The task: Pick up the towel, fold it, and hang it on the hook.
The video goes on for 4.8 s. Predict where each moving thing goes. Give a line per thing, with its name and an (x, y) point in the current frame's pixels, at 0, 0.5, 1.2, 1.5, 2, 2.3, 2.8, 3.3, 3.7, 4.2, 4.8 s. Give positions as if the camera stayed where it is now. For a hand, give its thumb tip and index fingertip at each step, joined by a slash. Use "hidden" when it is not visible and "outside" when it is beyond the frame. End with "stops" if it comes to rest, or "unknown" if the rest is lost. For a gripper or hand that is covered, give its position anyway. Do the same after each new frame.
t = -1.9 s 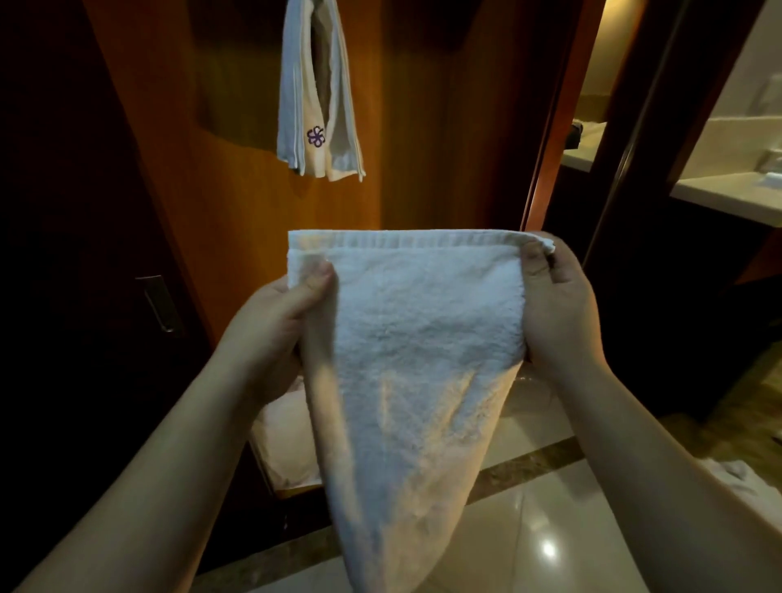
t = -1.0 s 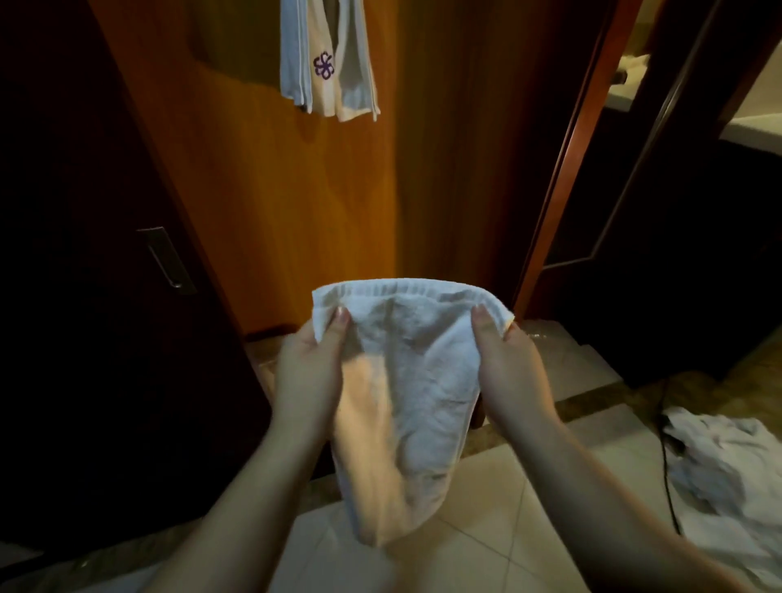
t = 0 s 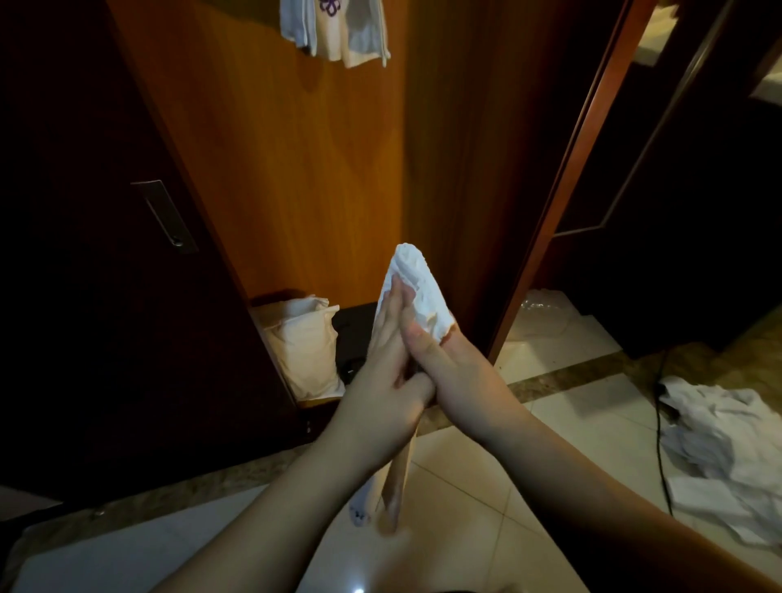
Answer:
white towel with red flower: (413, 312) (435, 367) (492, 319) (433, 325) (430, 314) (455, 329) (497, 310) (504, 244) (491, 63) outside outside
left hand: (438, 362)/(428, 295) (391, 286)/(355, 241) (474, 267)/(486, 266) (447, 189)/(438, 196) (394, 137)/(379, 146) (417, 149)/(400, 155) (403, 202)/(464, 260) (469, 301)/(458, 284) (456, 208)/(524, 216) (432, 34)/(468, 113) outside/(332, 13)
right hand: (397, 317)/(385, 297) (442, 252)/(408, 272) (572, 139)/(478, 172) (465, 263)/(416, 281) (435, 344)/(412, 313) (467, 357)/(430, 332) (560, 176)/(491, 195) (560, 81)/(522, 114) outside outside outside

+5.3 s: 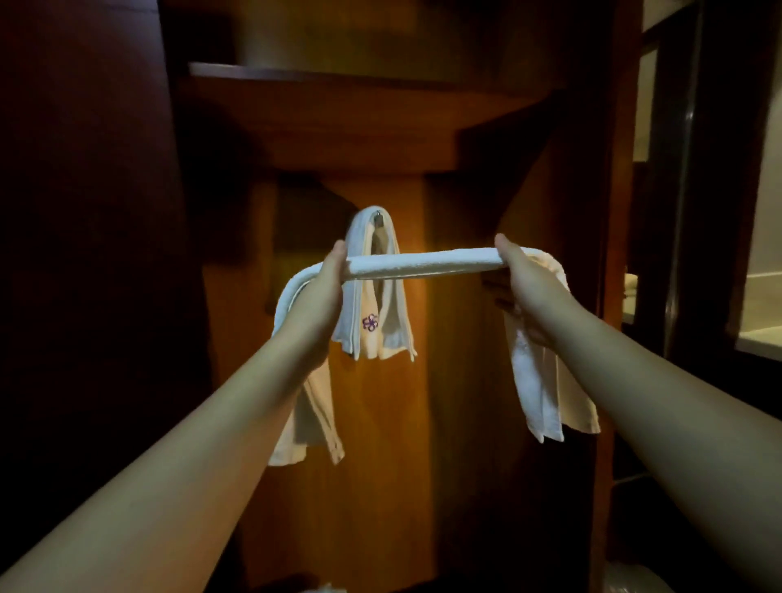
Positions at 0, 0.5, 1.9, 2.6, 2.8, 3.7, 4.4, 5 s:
white towel with red flower: (422, 263) (385, 204) (361, 214) (328, 261) (326, 277) (326, 277) hidden hidden
left hand: (346, 245)/(356, 268) (332, 159)/(328, 188) (319, 199)/(321, 217) (332, 283)/(348, 302) (341, 296)/(348, 313) (483, 523)/(468, 502) outside outside
right hand: (492, 238)/(487, 262) (444, 177)/(438, 203) (399, 198)/(395, 213) (403, 262)/(391, 276) (419, 282)/(405, 295) (546, 565)/(551, 532) outside outside

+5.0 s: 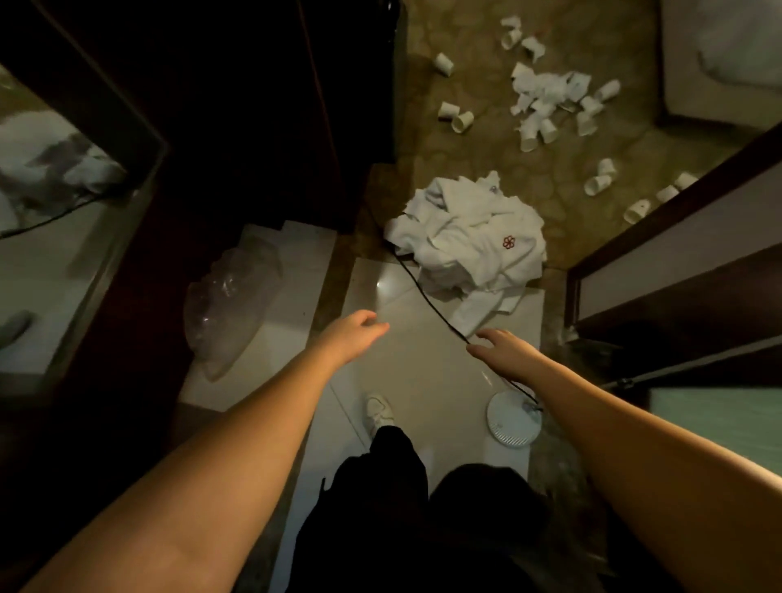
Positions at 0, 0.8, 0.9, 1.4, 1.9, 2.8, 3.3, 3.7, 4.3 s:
white towel with red flower: (489, 251) (489, 251) (489, 251) (489, 251) (480, 246) (464, 216) (411, 204) (340, 294) outside
left hand: (388, 323)/(375, 316) (421, 215)/(418, 223) (424, 219)/(422, 224) (436, 239)/(434, 239) (429, 245)/(440, 235) (447, 182)/(433, 177) (374, 143)/(350, 143) (264, 307)/(260, 296) outside
right hand: (466, 346)/(477, 334) (462, 246)/(467, 251) (458, 247)/(462, 251) (449, 263)/(457, 259) (462, 252)/(462, 255) (474, 184)/(484, 181) (438, 122)/(445, 136) (394, 178)/(387, 193) (272, 446)/(283, 456)

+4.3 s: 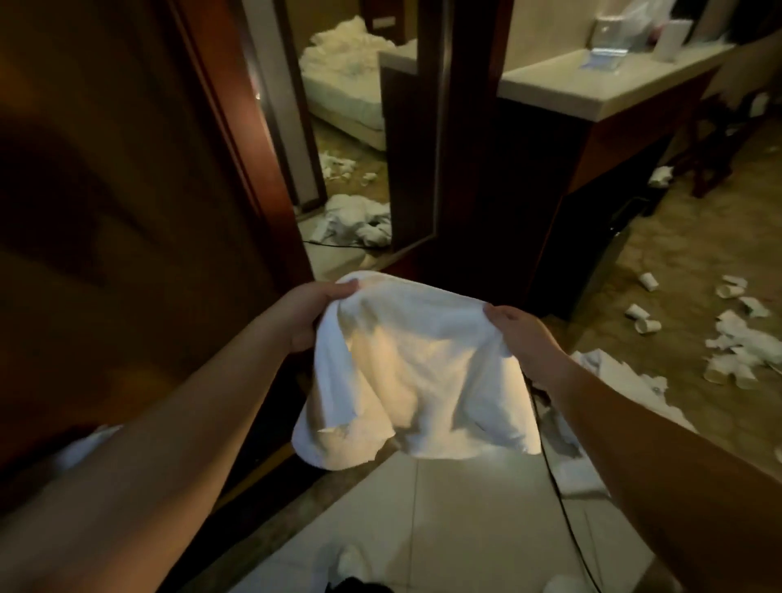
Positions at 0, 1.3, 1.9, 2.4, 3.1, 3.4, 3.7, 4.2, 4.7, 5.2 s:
white towel with red flower: (418, 373) outside outside outside outside outside outside outside outside outside
left hand: (360, 290)/(368, 301) outside outside outside outside outside outside outside unknown
right hand: (484, 303)/(478, 318) outside outside/(54, 330) (128, 355)/(147, 320) (105, 387)/(105, 388) (88, 482)/(87, 474) outside outside outside outside

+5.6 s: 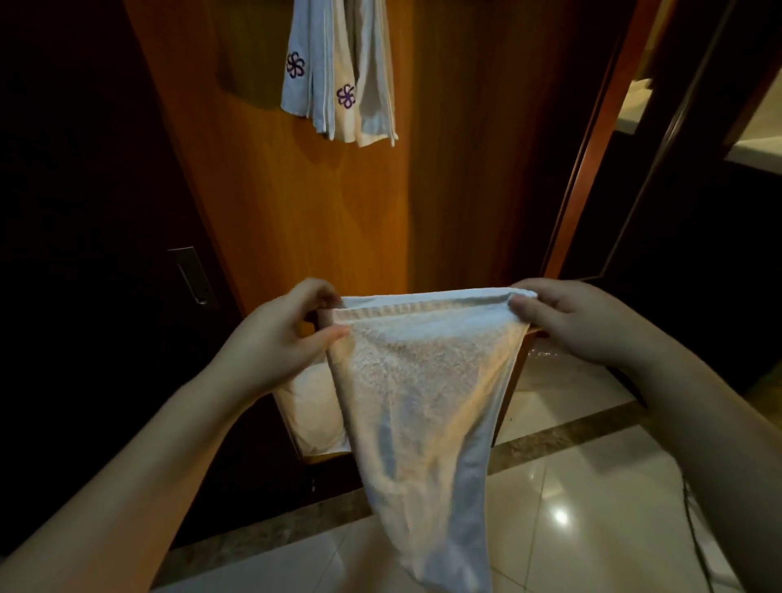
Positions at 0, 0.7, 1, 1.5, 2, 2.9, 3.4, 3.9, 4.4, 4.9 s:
white towel with red flower: (425, 410) (443, 391) (421, 379) (428, 413) (409, 417) (421, 457) (422, 431) (447, 410) (477, 375) (415, 364)
left hand: (344, 329)/(342, 302) (360, 347)/(342, 342) (350, 294)/(353, 276) (375, 300)/(403, 307) (356, 320)/(372, 332) (432, 386)/(436, 381) (402, 370)/(436, 346) (430, 341)/(415, 311) (469, 288)/(483, 293) (408, 201)/(405, 209)
right hand: (504, 290)/(487, 299) (509, 280)/(493, 299) (543, 235)/(511, 249) (526, 331)/(466, 337) (479, 322)/(455, 328) (420, 383)/(391, 388) (419, 370)/(387, 393) (447, 291)/(428, 322) (536, 219)/(474, 244) (481, 332)/(420, 355)

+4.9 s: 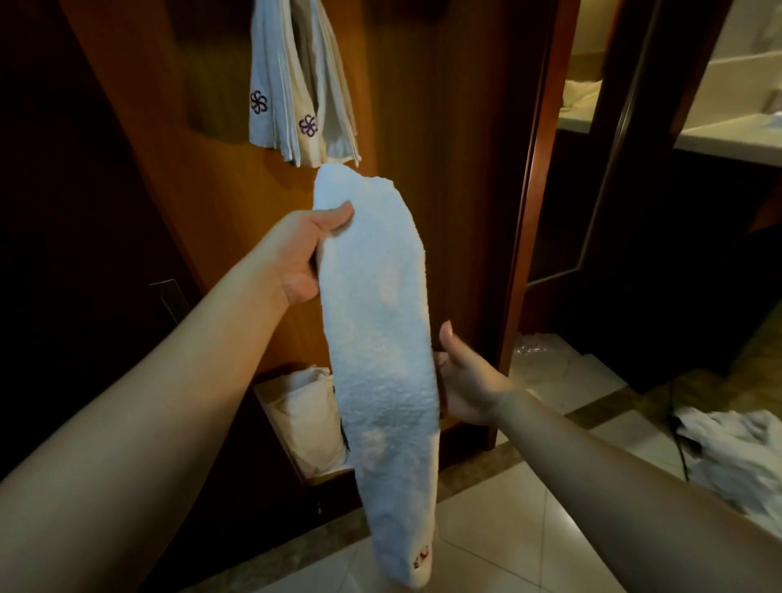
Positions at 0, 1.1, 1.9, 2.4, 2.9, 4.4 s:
white towel with red flower: (381, 361) (412, 395) (388, 203) (344, 138) (361, 149) outside
left hand: (359, 215)/(360, 223) (353, 262)/(354, 270) (329, 239)/(368, 245) (340, 187)/(391, 205) (325, 165)/(349, 188) outside
right hand: (432, 324)/(388, 354) (423, 342)/(380, 351) (398, 116)/(389, 151) (347, 13)/(360, 60) (390, 42)/(410, 85) outside

